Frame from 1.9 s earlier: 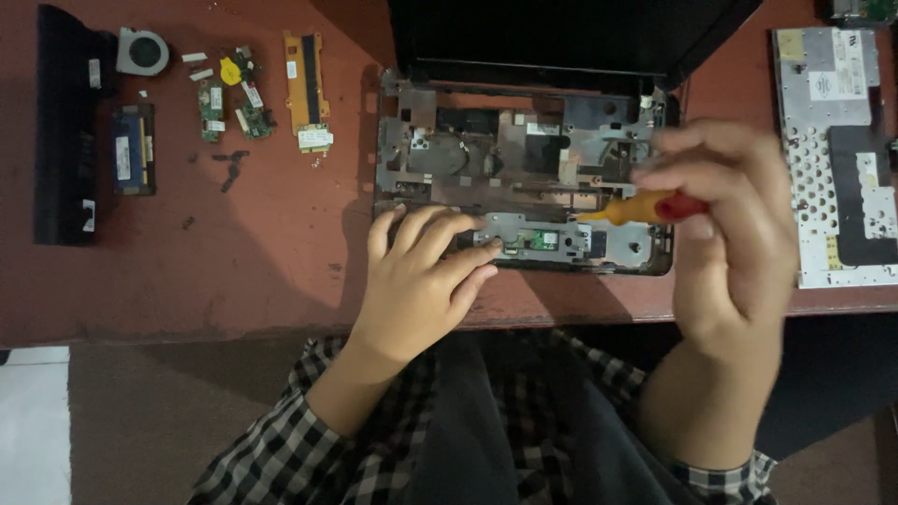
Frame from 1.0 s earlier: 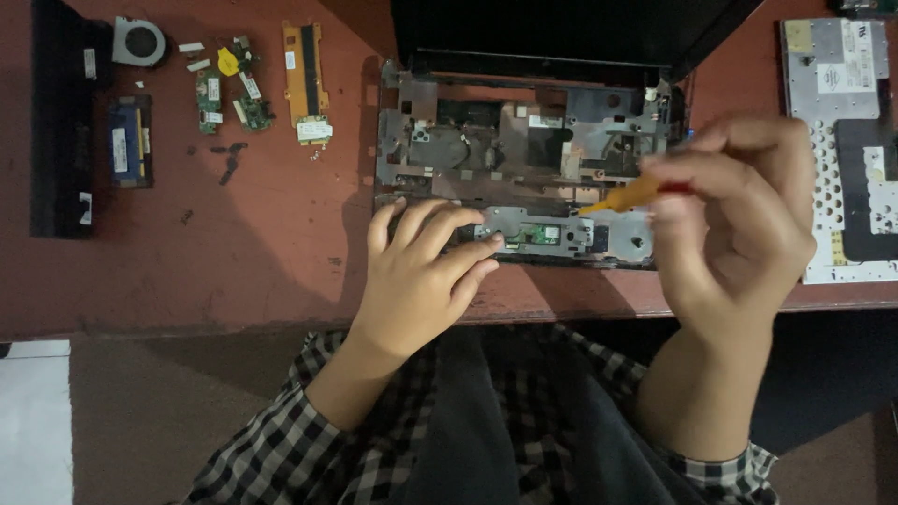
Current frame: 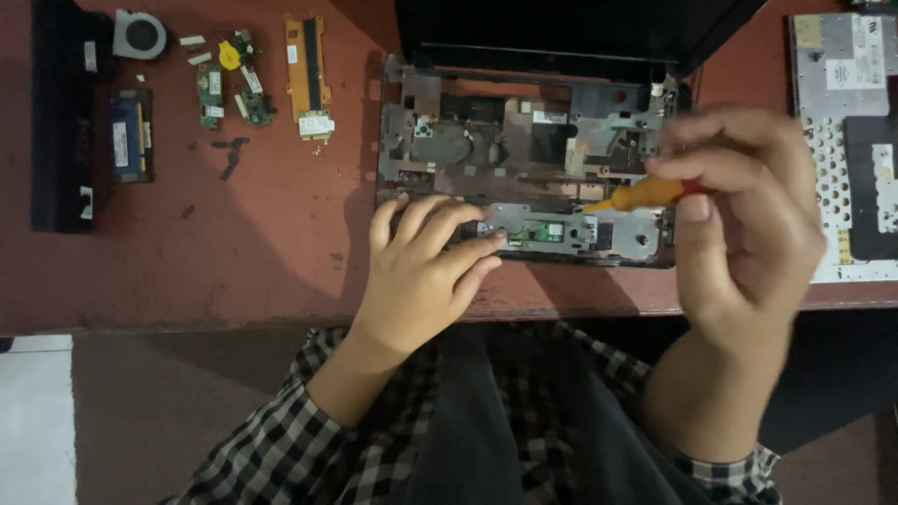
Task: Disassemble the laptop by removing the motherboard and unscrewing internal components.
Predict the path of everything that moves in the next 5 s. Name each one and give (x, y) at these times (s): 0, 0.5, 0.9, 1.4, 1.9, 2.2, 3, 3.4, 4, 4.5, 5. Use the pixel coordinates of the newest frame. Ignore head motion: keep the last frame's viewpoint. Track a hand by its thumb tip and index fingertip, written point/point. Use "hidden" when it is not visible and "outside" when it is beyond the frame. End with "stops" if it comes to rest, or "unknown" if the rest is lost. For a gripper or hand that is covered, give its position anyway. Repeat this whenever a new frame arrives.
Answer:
yellow screwdriver with red cap: (645, 194) (645, 200) (637, 196) (644, 199) (633, 199) (628, 211) (680, 217) (739, 211) (752, 372) (763, 384) (752, 380)
left hand: (498, 252)/(498, 243) (498, 252)/(500, 242) (498, 253)/(500, 242) (499, 252)/(500, 243) (496, 258)/(493, 251) (492, 259)/(489, 251) (175, 146)/(197, 157) (176, 136)/(186, 129) (475, 281)/(486, 276) (483, 289)/(492, 284) (481, 287)/(494, 282)
right hand: (684, 189)/(660, 164) (687, 200)/(662, 168) (644, 207)/(648, 175) (619, 205)/(661, 170) (661, 187)/(649, 166) (601, 202)/(642, 177) (686, 206)/(724, 184) (774, 230)/(814, 195) outside outside outside

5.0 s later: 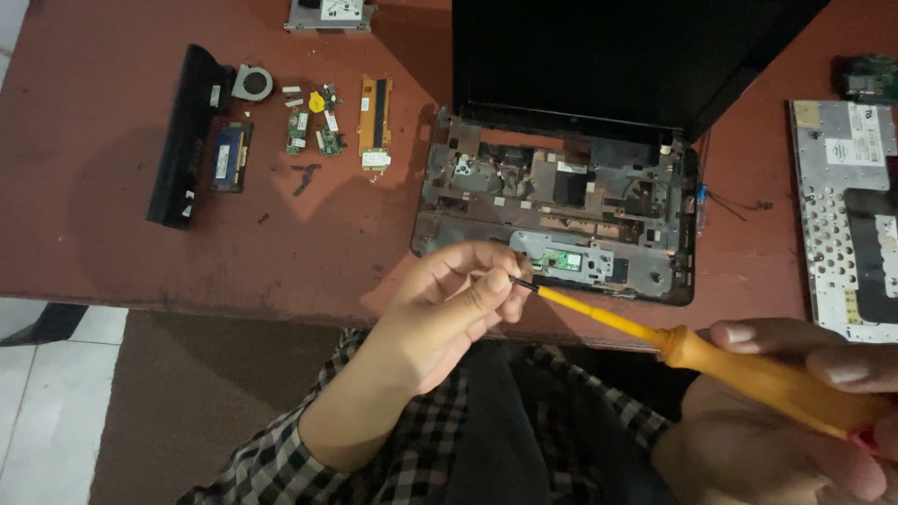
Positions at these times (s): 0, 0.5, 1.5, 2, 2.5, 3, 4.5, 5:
yellow screwdriver with red cap: (723, 365) (692, 362) (676, 244) (668, 249) (666, 248) (656, 251) stops
tiny screw: (511, 278) (501, 261) hidden hidden hidden hidden hidden hidden
left hand: (503, 281)/(514, 279) (495, 263)/(516, 260) (551, 284)/(556, 272) stops
right hand: (846, 481)/(857, 379) (735, 402)/(699, 337) (698, 255)/(714, 230) (687, 260)/(701, 235) (677, 259)/(693, 236) (648, 255)/(668, 234) (655, 266)/(670, 241) (639, 274)/(664, 253)

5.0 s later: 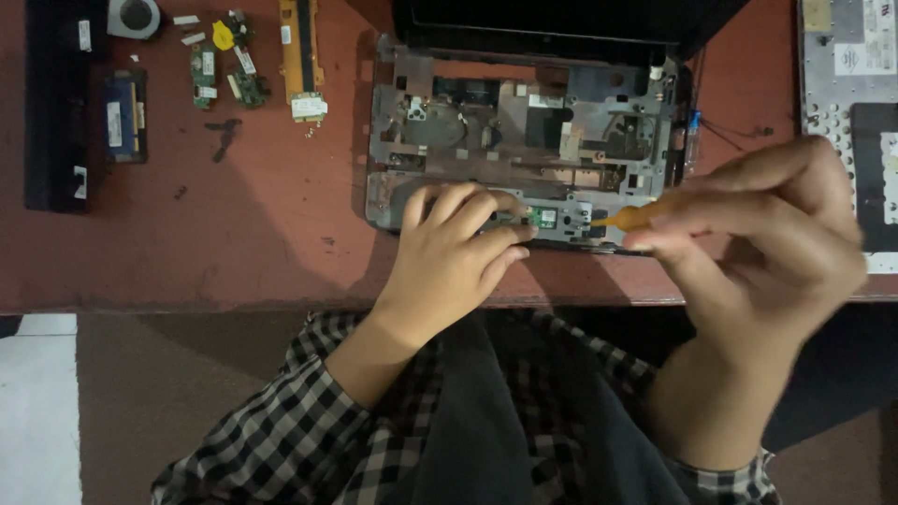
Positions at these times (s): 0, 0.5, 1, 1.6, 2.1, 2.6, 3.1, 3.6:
yellow screwdriver with red cap: (645, 216) (649, 221) (650, 220) (656, 213) (657, 214) (659, 217) (633, 226) (654, 240)
left hand: (523, 249)/(527, 236) (523, 246)/(527, 234) (523, 246)/(526, 235) (523, 248)/(524, 237) (523, 249)/(526, 236) (523, 249)/(527, 238) (527, 250)/(523, 244) (395, 175)/(399, 174)
right hand: (626, 239)/(656, 211) (639, 225)/(659, 187) (649, 225)/(663, 187) (702, 225)/(660, 180) (689, 220)/(669, 174) (681, 222)/(674, 180) (627, 233)/(633, 208) (671, 251)/(680, 216)

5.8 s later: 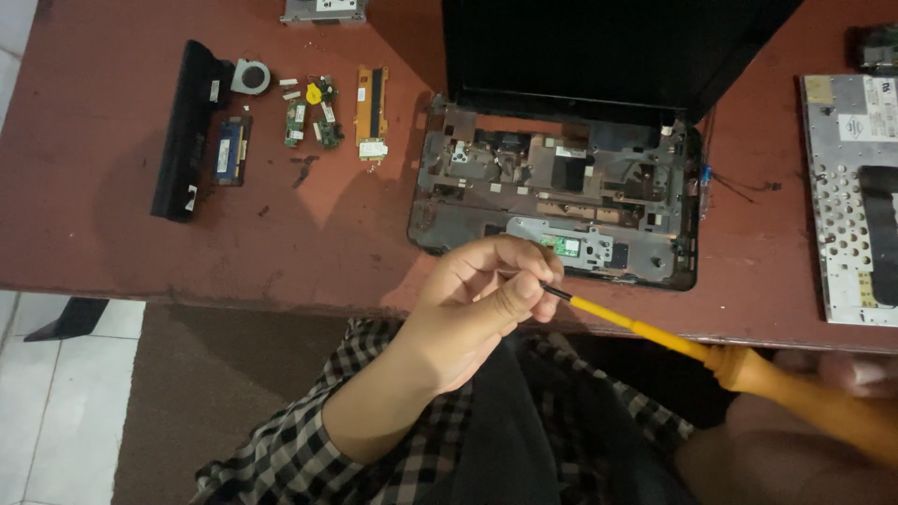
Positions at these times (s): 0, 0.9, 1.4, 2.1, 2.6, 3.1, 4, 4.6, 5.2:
yellow screwdriver with red cap: (744, 372) (734, 357) (716, 319) (693, 272) (610, 203) (582, 197) (578, 196) (574, 200) (590, 184)
tiny screw: (542, 285) (539, 281) (526, 268) hidden hidden hidden hidden hidden hidden
left hand: (533, 287)/(543, 279) (529, 284)/(539, 278) (518, 271)/(528, 260) (514, 250)/(501, 195) (509, 250)/(497, 239) stops
right hand: (718, 338)/(695, 400) (544, 182)/(501, 181) unknown

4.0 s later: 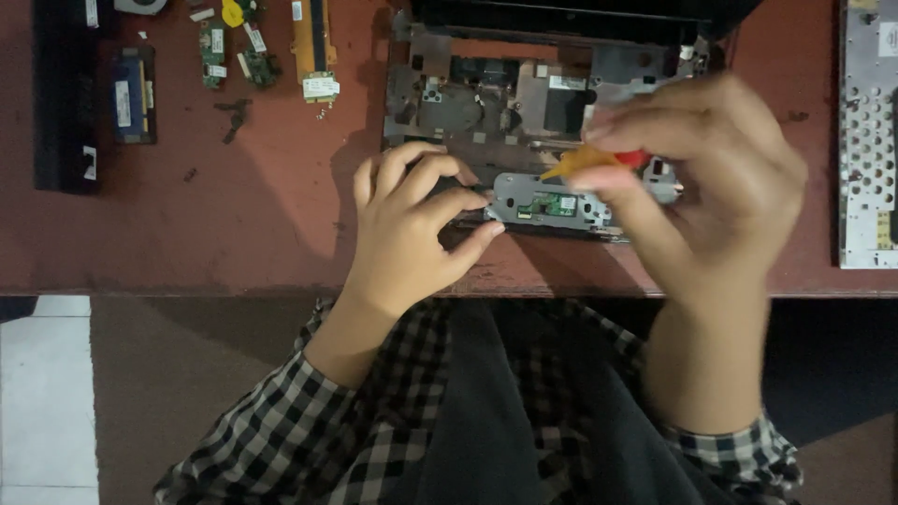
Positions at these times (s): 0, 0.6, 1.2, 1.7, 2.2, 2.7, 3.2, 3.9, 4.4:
yellow screwdriver with red cap: (591, 163) (585, 168) (607, 145) (587, 150) (591, 147) (583, 155) (584, 152) (578, 165) (574, 164)
right hand: (576, 171)/(599, 129) (570, 163)/(588, 137) (648, 147)/(625, 100) (604, 155)/(600, 113) (604, 160)/(615, 101) (622, 150)/(601, 120) (627, 154)/(601, 112) (583, 170)/(603, 139) (573, 168)/(591, 140)

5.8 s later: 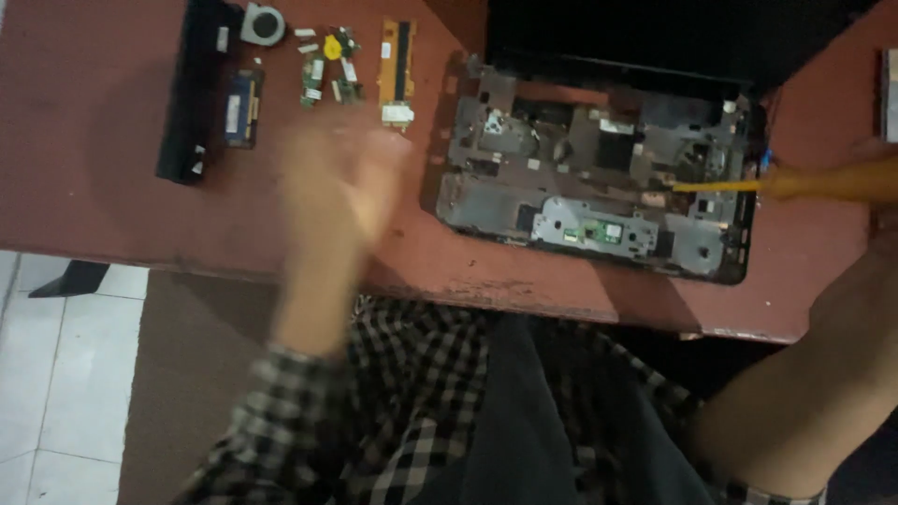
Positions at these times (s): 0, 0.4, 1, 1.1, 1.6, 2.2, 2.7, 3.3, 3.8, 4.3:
yellow screwdriver with red cap: (807, 182) (812, 188) (818, 196) (817, 202) (811, 268) (775, 277) (765, 280) (732, 282) (656, 208) (615, 203)
left hand: (395, 142)/(367, 125) (270, 122)/(270, 107) (271, 123)/(282, 119) (326, 112)/(333, 117) (535, 212)/(537, 216) (545, 235)/(512, 232) (546, 238)/(492, 243) (544, 239)/(497, 239) (538, 243)/(523, 197) (533, 250)/(516, 208)

